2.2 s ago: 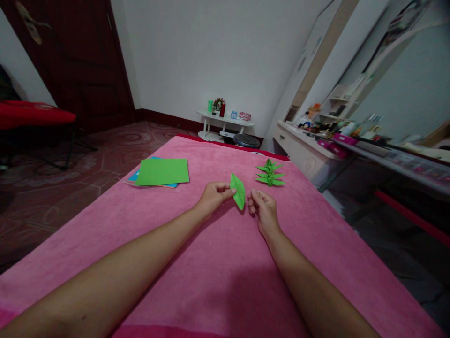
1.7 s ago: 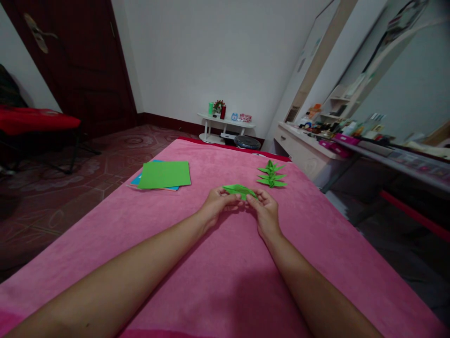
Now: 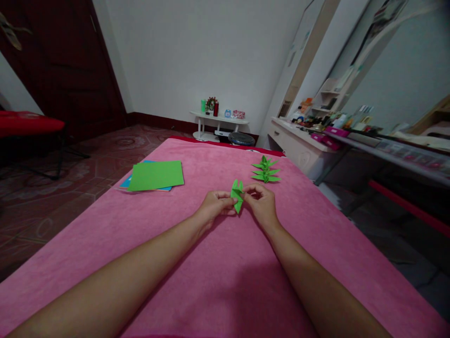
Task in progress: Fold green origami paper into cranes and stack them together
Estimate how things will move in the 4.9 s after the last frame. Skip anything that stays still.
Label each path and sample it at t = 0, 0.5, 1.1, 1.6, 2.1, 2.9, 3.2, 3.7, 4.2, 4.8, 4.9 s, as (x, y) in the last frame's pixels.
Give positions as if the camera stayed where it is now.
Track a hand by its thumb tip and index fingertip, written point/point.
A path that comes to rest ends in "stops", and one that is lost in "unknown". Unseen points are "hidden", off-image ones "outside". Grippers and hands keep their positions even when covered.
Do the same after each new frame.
left hand: (240, 201)/(238, 202) (232, 192)/(236, 199) (238, 195)/(237, 201) (240, 198)/(239, 204) (239, 195)/(239, 203) (234, 195)/(236, 198) (237, 196)/(237, 197) (237, 197)/(236, 200) (236, 200)/(236, 203) (240, 200)/(235, 200) (237, 197)/(233, 198)
right hand: (243, 193)/(243, 193) (248, 198)/(242, 199) (246, 199)/(241, 200) (241, 196)/(241, 201) (240, 199)/(240, 203) (240, 201)/(236, 198) (238, 199)/(237, 199) (238, 199)/(237, 201) (236, 201)/(237, 202) (238, 202)/(238, 202) (240, 197)/(238, 201)

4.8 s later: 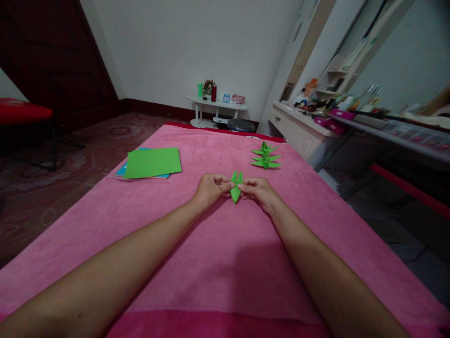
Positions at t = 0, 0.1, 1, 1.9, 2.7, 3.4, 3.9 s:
green origami crane: (236, 188) (235, 186) (231, 181) (232, 183) (233, 186) (241, 175) (239, 177)
right hand: (238, 186)/(238, 187) (240, 182)/(238, 185) (237, 187)/(234, 183) (238, 183)/(236, 189) (234, 185)/(237, 194) (242, 177)/(244, 188) (241, 178)/(241, 189)

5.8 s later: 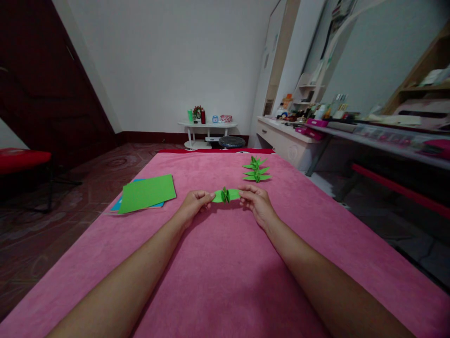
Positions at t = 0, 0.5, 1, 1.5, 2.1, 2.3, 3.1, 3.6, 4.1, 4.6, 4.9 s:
left hand: (215, 194)/(210, 205) (215, 193)/(210, 202) (221, 200)/(221, 207) (220, 197)/(222, 200) (219, 195)/(220, 198) (219, 199)/(219, 203) (217, 205)/(213, 208) (213, 202)/(211, 209) (219, 198)/(215, 210) (221, 198)/(223, 200) (219, 197)/(217, 195)
right hand: (241, 193)/(240, 188) (245, 193)/(245, 189) (239, 195)/(238, 191) (235, 195)/(236, 193) (237, 192)/(241, 191) (239, 195)/(242, 192) (241, 199)/(247, 202) (247, 195)/(246, 197) (241, 194)/(245, 196) (238, 199)/(238, 194) (239, 192)/(238, 184)

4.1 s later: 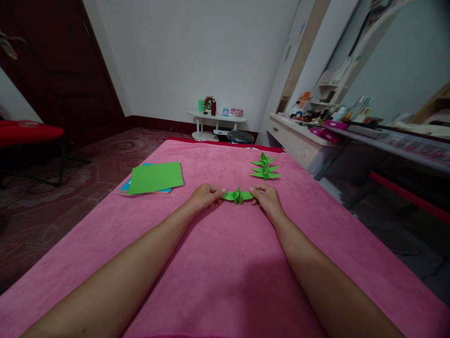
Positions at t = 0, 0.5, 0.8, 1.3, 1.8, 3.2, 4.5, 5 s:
green origami crane: (238, 196) (239, 192) (240, 188) (248, 196) (249, 201) (233, 191) (234, 194) (235, 201)
left hand: (227, 191)/(221, 202) (230, 191)/(230, 193) (227, 189)/(226, 188) (240, 204)/(245, 191) (249, 201)/(247, 199) (237, 192)/(230, 192) (235, 190)/(234, 191) (238, 195)/(237, 196)
right hand: (249, 189)/(253, 192) (247, 194)/(247, 189) (249, 187)/(248, 179) (251, 190)/(247, 183) (248, 194)/(246, 190) (242, 190)/(242, 188) (243, 192)/(245, 196) (240, 192)/(235, 192)

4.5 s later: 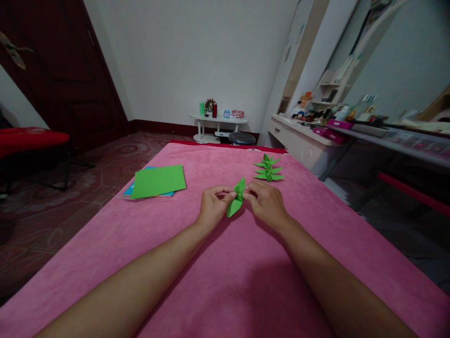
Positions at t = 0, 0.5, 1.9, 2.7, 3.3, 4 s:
green origami crane: (238, 197) (239, 204) (238, 209) (240, 202) (239, 195) (239, 197)
left hand: (238, 193)/(238, 194) (241, 198)/(240, 199) (242, 199)/(243, 200) (239, 198)/(241, 196) (231, 194)/(233, 189) (227, 196)/(226, 195)
right hand: (247, 195)/(248, 199) (244, 195)/(239, 195) (244, 195)/(244, 200) (254, 184)/(246, 190) (248, 194)/(249, 190) (253, 196)/(253, 192)

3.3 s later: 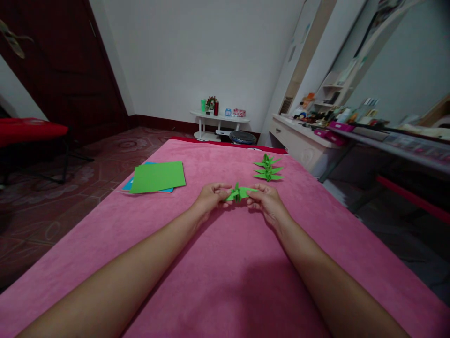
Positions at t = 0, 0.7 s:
left hand: (230, 192)/(232, 187) (227, 194)/(225, 193)

